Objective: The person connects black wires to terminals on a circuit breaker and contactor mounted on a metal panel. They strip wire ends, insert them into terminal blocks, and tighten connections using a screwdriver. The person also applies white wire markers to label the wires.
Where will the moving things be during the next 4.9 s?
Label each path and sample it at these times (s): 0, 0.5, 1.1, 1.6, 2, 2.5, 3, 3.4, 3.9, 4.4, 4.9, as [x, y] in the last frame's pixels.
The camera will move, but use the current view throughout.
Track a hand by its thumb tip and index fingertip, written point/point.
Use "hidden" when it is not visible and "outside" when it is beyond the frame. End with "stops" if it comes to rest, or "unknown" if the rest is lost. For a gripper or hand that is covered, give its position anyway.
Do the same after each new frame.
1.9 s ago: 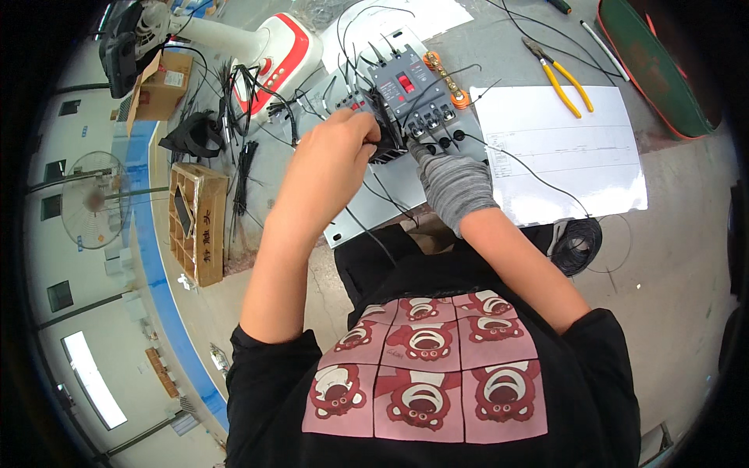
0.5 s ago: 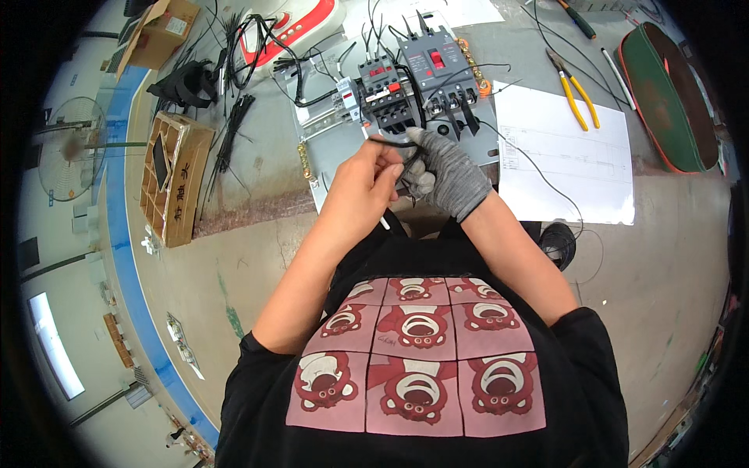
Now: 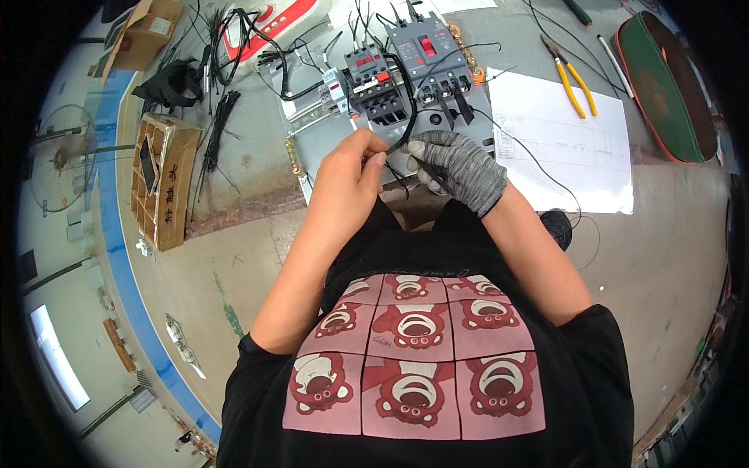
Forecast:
bundle of black wires with white markers: [391, 150] [400, 153] [400, 154] [392, 158] [398, 161] [397, 159] [393, 162] [403, 160] [409, 158] [396, 163] [409, 175]
left hand: [384, 158]/[381, 153] [397, 158]/[395, 157] [390, 150]/[387, 139] [376, 158]/[381, 155] [396, 158]/[400, 155] [387, 148]/[376, 149] [380, 160]/[382, 159] [390, 173]/[396, 158] [397, 162]/[386, 153] [382, 172]/[380, 157] [405, 180]/[393, 174]
right hand: [410, 146]/[404, 151] [393, 161]/[401, 162] [407, 132]/[399, 148] [398, 151]/[389, 153] [408, 152]/[398, 153] [405, 145]/[402, 154] [406, 158]/[394, 153] [413, 151]/[406, 150] [420, 155]/[415, 157] [410, 162]/[404, 160] [409, 182]/[406, 172]

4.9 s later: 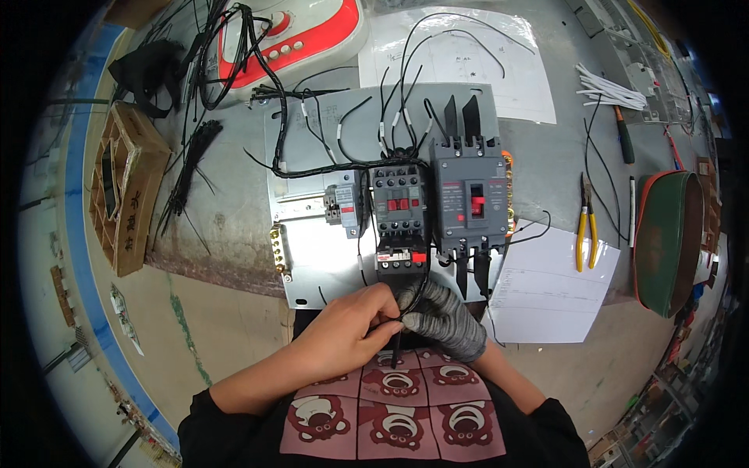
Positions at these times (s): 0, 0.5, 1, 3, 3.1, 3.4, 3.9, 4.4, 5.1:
bundle of black wires with white markers: [404, 315] [400, 293] [407, 282] [415, 264] [413, 265] [401, 278] [398, 284] stops
left hand: [399, 326]/[389, 315] [394, 308]/[384, 302] [387, 306]/[394, 296] [391, 320]/[398, 301] [392, 315]/[401, 291] [386, 281]/[403, 258] [385, 280]/[399, 271] [367, 284]/[378, 270] [381, 291]/[388, 276]
right hand: [401, 319]/[399, 302] [400, 293]/[393, 287] [413, 267]/[406, 264] [417, 277]/[423, 273] [416, 279]/[422, 275] [414, 285]/[415, 270] [414, 292]/[410, 276] [424, 290]/[421, 265] [403, 297]/[403, 273]

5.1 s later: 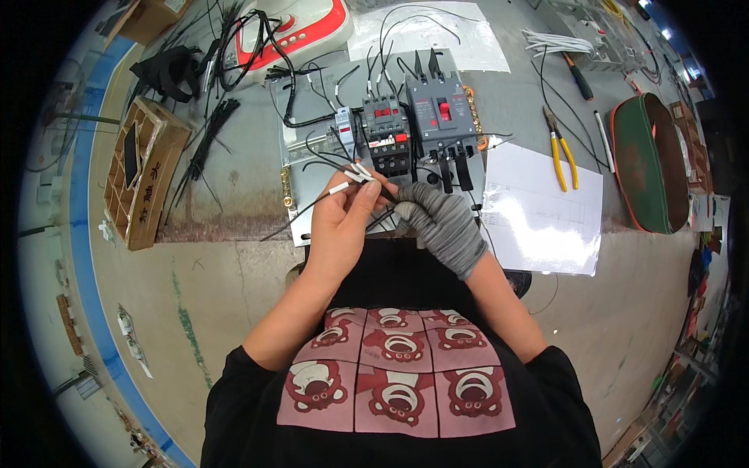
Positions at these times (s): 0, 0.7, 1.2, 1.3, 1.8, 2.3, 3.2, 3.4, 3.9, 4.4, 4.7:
bundle of black wires with white markers: [389, 195] [391, 203] [395, 216] [395, 217] [396, 221] [388, 229] [383, 239] stops
left hand: [374, 184]/[380, 179] [391, 214]/[388, 196] [392, 217]/[392, 207] [391, 219]/[394, 209] [389, 224]/[393, 212] [386, 235]/[393, 220] [380, 245]/[389, 232] [380, 253]/[392, 237] [379, 252]/[392, 234] [374, 256]/[390, 241] [374, 253]/[386, 232]
right hand: [398, 208]/[396, 191] [401, 212]/[402, 196] [403, 224]/[404, 210] [403, 226]/[405, 213] [489, 91]/[483, 84] [457, 64]/[451, 60] [464, 70]/[455, 67] [465, 69]/[455, 65] [470, 75]/[456, 71] [470, 76]/[455, 71] [476, 68]/[460, 63]

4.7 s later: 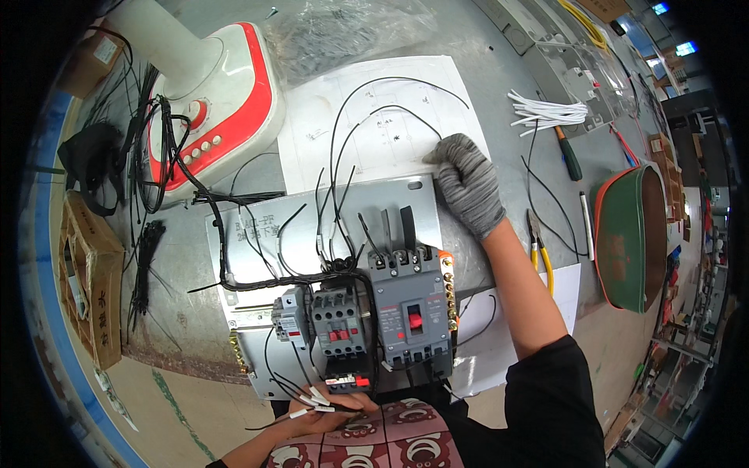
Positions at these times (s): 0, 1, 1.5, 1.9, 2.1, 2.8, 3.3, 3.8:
bundle of black wires with white markers: [351, 409] [351, 407] [351, 407] [351, 408] [351, 407] [352, 408] [352, 408] [355, 390]
left hand: [348, 415]/[357, 405] [342, 413]/[359, 404] [344, 411]/[358, 405] [346, 411]/[358, 405] [344, 412]/[356, 404] [339, 416]/[362, 406] [349, 415]/[362, 406] [357, 393]/[368, 389]
right hand: [451, 167]/[432, 161] [465, 157]/[453, 138] [474, 149]/[462, 137] [458, 159]/[442, 141] [457, 159]/[440, 139] [437, 174]/[413, 161] [421, 179]/[412, 164] [454, 151]/[439, 148]

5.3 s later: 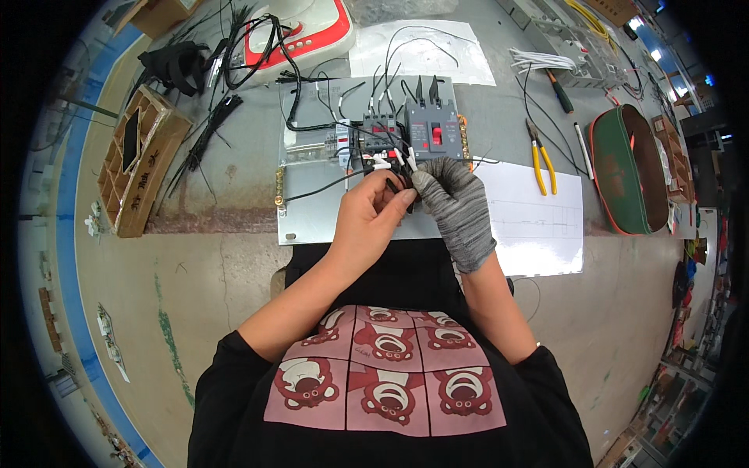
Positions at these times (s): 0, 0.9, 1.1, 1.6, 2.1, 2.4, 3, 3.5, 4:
bundle of black wires with white markers: [404, 181] [409, 185] [412, 183] [414, 187] [413, 190] [402, 193] [390, 210] [391, 211] [392, 203]
left hand: [409, 195]/[403, 198] [414, 198]/[405, 198] [419, 198]/[410, 199] [423, 194]/[411, 198] [423, 197]/[412, 200] [415, 197]/[406, 200] [405, 212]/[394, 208] [402, 211]/[394, 205] [397, 202]/[394, 199]
right hand: [417, 176]/[414, 177] [423, 177]/[418, 181] [428, 175]/[421, 179] [433, 176]/[430, 177] [434, 172]/[427, 173] [424, 170]/[415, 169] [396, 181]/[393, 186] [393, 185]/[390, 184] [409, 176]/[408, 176]

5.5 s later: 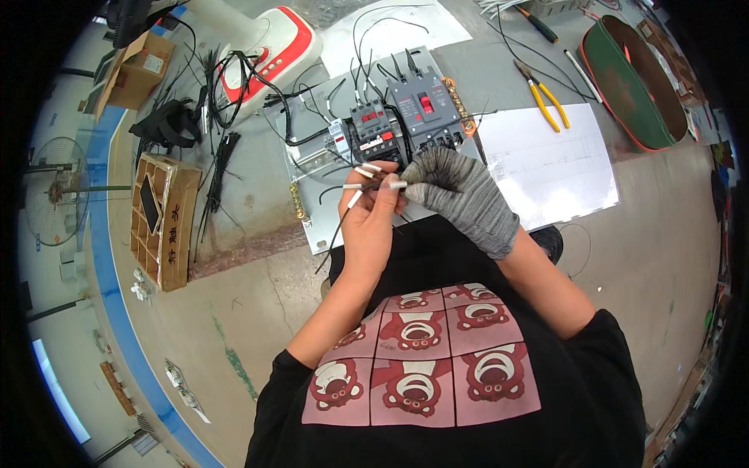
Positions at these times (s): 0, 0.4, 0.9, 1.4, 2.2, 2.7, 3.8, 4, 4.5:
bundle of black wires with white markers: [387, 184] [387, 185] [414, 177] [427, 177] [389, 213] [397, 225] [384, 168] [383, 166] [383, 162]
left hand: [393, 177]/[392, 171] [383, 178]/[381, 171] [424, 161]/[425, 165] [442, 176]/[438, 182] [398, 221]/[390, 210] [399, 232]/[393, 221] [390, 174]/[386, 165] [386, 174]/[379, 161] [387, 173]/[371, 154]
right hand: [413, 185]/[408, 179] [397, 176]/[401, 172] [426, 180]/[425, 178] [459, 148]/[456, 156] [457, 218]/[453, 217] [412, 219]/[403, 222] [406, 180]/[403, 176] [406, 178]/[403, 174] [400, 174]/[403, 168]

